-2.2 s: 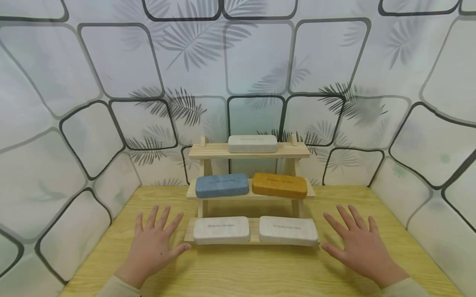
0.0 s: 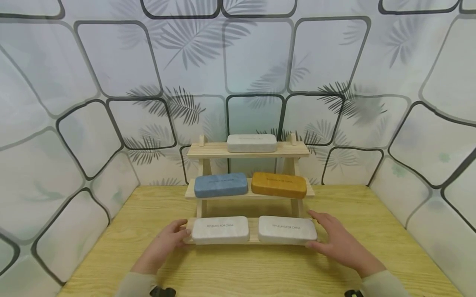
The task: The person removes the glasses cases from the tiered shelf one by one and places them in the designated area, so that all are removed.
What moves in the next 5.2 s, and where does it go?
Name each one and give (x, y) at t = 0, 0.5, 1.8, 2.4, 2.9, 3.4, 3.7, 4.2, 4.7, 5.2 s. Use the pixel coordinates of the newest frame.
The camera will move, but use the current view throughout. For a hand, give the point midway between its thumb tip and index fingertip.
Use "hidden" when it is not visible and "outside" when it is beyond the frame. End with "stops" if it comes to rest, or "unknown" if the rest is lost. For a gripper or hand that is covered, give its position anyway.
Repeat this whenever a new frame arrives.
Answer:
white glasses case: (287, 229) (287, 229) (287, 229) (293, 230) (297, 230) (303, 229) (307, 229) (313, 227) (323, 223) (333, 220)
right hand: (306, 226) (302, 227) (298, 229) (304, 228) (308, 227) (314, 225) (318, 224) (325, 222) (334, 219) (344, 218)

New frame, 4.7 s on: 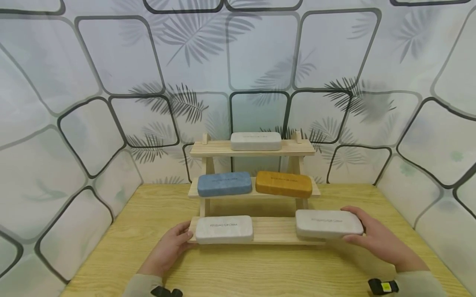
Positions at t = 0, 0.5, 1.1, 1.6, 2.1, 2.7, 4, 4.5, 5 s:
white glasses case: (329, 224) (339, 221) (351, 219) (354, 214) (356, 210) (356, 205) (348, 191) (341, 190) (338, 194)
right hand: (340, 220) (351, 218) (362, 218) (368, 215) (367, 211) (366, 204) (357, 190) (350, 189) (348, 193)

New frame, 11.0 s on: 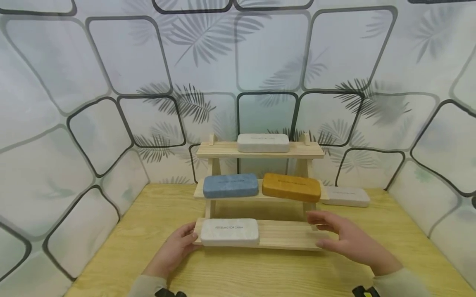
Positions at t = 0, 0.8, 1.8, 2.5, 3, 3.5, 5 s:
white glasses case: (230, 232) (230, 232) (230, 232) (229, 231) (229, 232) (229, 231) (248, 233)
right hand: (310, 226) (280, 225) (253, 222) (247, 226) (246, 228) (245, 229) (261, 229)

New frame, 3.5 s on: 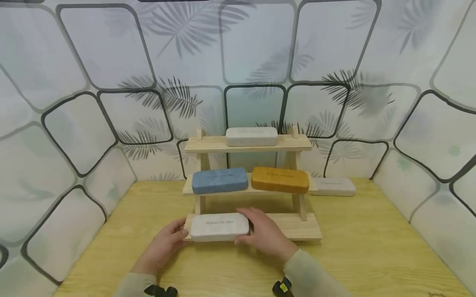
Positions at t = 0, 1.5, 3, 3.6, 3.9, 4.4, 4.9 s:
white glasses case: (219, 227) (239, 227) (258, 225) (267, 220) (270, 219) (276, 218) (281, 219)
right hand: (235, 224) (251, 223) (272, 221) (281, 218) (285, 217) (290, 216) (295, 217)

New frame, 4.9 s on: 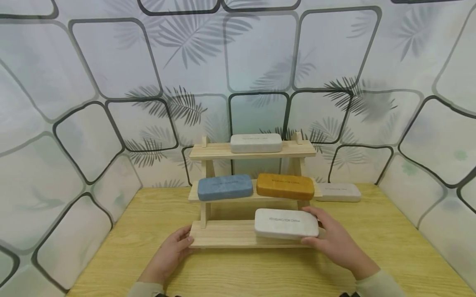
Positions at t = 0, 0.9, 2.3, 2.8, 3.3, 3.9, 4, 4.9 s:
white glasses case: (286, 224) (297, 227) (332, 221) (345, 218) (352, 214) (347, 211) (346, 211) (346, 207)
right hand: (301, 223) (311, 225) (346, 219) (360, 217) (365, 214) (359, 209) (358, 209) (358, 204)

